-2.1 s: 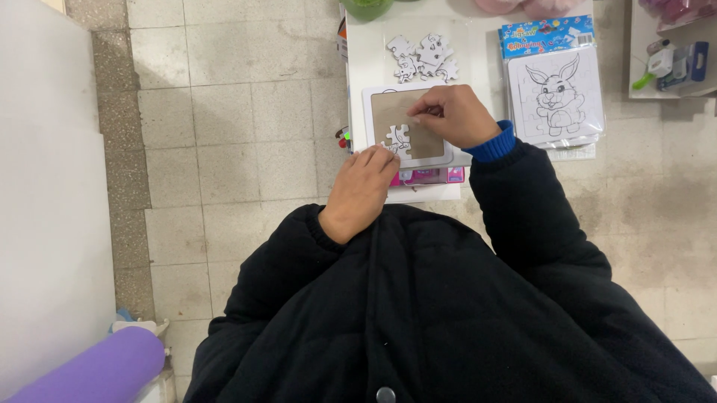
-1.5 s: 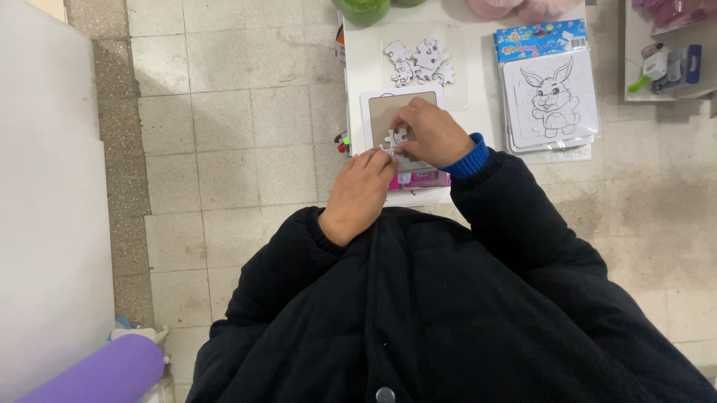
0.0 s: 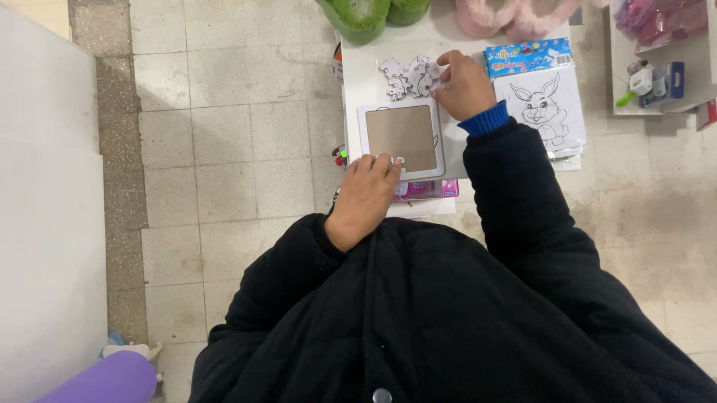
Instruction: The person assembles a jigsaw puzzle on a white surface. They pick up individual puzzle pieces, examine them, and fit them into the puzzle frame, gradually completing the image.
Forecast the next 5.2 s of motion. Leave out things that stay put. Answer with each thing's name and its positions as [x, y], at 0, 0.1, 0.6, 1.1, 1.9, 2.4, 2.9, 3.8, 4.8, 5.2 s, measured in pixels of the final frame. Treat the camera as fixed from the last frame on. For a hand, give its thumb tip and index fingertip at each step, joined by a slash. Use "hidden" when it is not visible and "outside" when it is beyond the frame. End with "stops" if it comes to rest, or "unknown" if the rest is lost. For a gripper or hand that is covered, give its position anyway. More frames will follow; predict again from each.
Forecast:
white jigsaw edge piece: [438, 77] [437, 78] [414, 156] [406, 157] [416, 145] [408, 156] [406, 160] [407, 158] [403, 153] [398, 152]
left hand: [392, 185]/[399, 158] [392, 187]/[399, 160] [385, 179]/[390, 161] [384, 181]/[390, 156] [383, 181]/[390, 156] [383, 180]/[391, 155] [382, 181]/[388, 158] [383, 179]/[397, 155] [355, 176]/[363, 155] [375, 179]/[385, 159]
right hand: [435, 92]/[443, 63] [434, 94]/[444, 62] [418, 156]/[417, 145] [410, 156]/[411, 148] [423, 146]/[422, 138] [416, 157]/[416, 148] [411, 159]/[414, 153] [417, 158]/[414, 148] [415, 157]/[410, 133] [399, 161]/[395, 139]

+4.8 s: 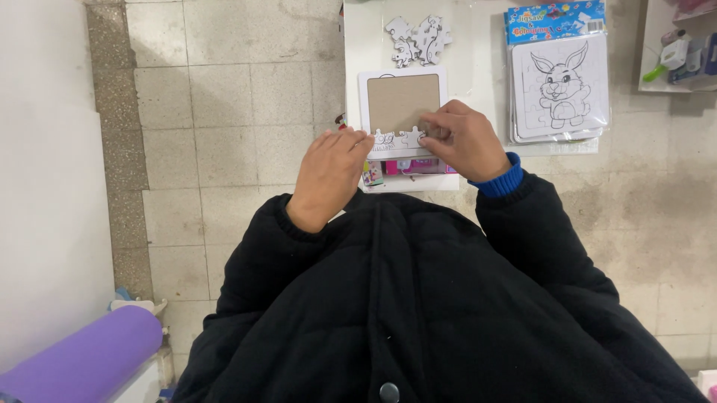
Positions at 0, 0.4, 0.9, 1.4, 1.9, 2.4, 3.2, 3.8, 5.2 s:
white jigsaw edge piece: [412, 139] [407, 137] [408, 138] [443, 66] [457, 65] stops
white jigsaw corner piece: [398, 28] [398, 28] [398, 28] [398, 28] [398, 28] [398, 28] [403, 28] [432, 53] [434, 125]
white jigsaw piece with knobs: hidden hidden hidden [428, 39] [434, 27] [425, 20] stops
left hand: [361, 159]/[370, 138] [382, 164]/[394, 143] [393, 159]/[397, 143] [388, 161]/[397, 144] [389, 162]/[402, 142] [384, 164]/[399, 146] [384, 160]/[400, 143] [385, 159]/[402, 140] [380, 156]/[396, 133]
right hand: [425, 144]/[421, 118] [408, 147]/[404, 123] [406, 144]/[402, 117] [450, 71]/[451, 57] [426, 48]/[438, 21] [410, 83]/[419, 60] [400, 40]/[416, 25] [435, 59]/[437, 50] [439, 126]/[429, 114]

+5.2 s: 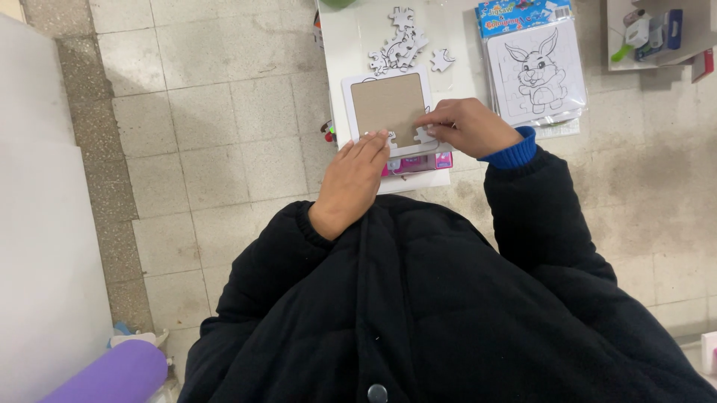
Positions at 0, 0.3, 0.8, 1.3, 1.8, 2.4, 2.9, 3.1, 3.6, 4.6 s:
white jigsaw corner piece: [423, 134] [425, 133] [414, 138] [373, 152] [334, 173] [343, 176] [346, 174] stops
left hand: [374, 168]/[387, 145] [375, 168]/[387, 144] [376, 169]/[385, 147] [369, 168]/[355, 156] [338, 187]/[331, 177] [340, 189]/[336, 180] [346, 188]/[339, 181] stops
right hand: [427, 133]/[416, 122] [425, 125]/[420, 120] [419, 138]/[420, 131] [387, 147]/[378, 139] [352, 164]/[339, 152] [357, 166]/[346, 156] [359, 165]/[350, 157] stops

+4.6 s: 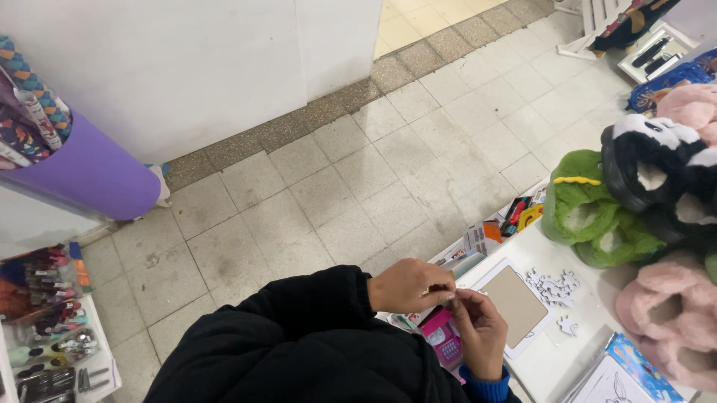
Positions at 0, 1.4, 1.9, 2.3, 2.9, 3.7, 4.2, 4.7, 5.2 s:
white jigsaw piece with curved lines: [547, 289] [547, 289] [547, 289] [547, 289] [536, 266] [485, 297] [486, 293] [494, 287] [492, 280]
white jigsaw corner piece: [451, 296] [462, 312] [514, 309] [532, 304] [541, 301] [554, 298] stops
left hand: [449, 300]/[449, 293] [454, 313]/[456, 308] [463, 305]/[471, 291] [446, 321]/[464, 301] [449, 305]/[466, 302] [456, 297]/[467, 290] [456, 296]/[468, 288] [455, 306]/[478, 292] [451, 297]/[469, 294]
right hand: [456, 304]/[457, 291] [450, 320]/[456, 308] [510, 322]/[515, 312] [535, 314]/[540, 308] [519, 270]/[544, 261] [487, 305]/[491, 302] [490, 302]/[494, 299] [494, 290]/[497, 286] [489, 283]/[492, 275]

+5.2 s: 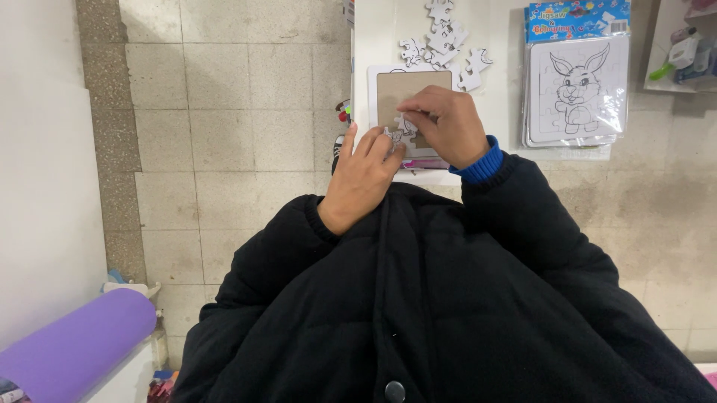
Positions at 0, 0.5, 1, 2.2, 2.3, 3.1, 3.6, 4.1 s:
right hand: [406, 117]/[402, 108] [409, 120]/[400, 111] [418, 124]/[410, 108] [442, 60]/[457, 51] [448, 60]/[462, 52] [465, 59]/[478, 29] [456, 71]/[457, 52] [452, 58]/[464, 48]

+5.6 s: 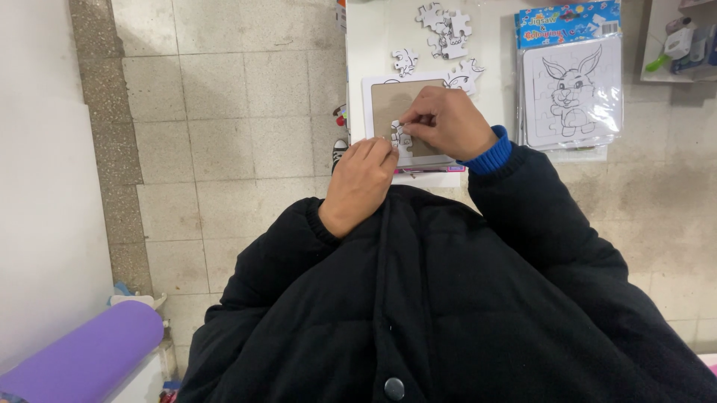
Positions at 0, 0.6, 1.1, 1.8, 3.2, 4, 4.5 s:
white jigsaw piece with knobs: [430, 16] [430, 16] [430, 16] [430, 16] [430, 16] [436, 16] [406, 129]
white jigsaw piece with line drawing: [400, 133] [399, 133] [399, 132] [401, 127] [411, 115] hidden hidden
left hand: [392, 165]/[394, 151] [391, 164]/[393, 153] [392, 164]/[394, 153] [392, 163]/[394, 151] [393, 164]/[394, 157] [393, 172]/[393, 168] [392, 167]/[392, 163]
right hand: [406, 131]/[404, 120] [404, 133]/[405, 122] [411, 126]/[403, 119] [427, 112]/[412, 105] [412, 117]/[415, 103] [446, 26]/[454, 18] [416, 132]/[409, 119]

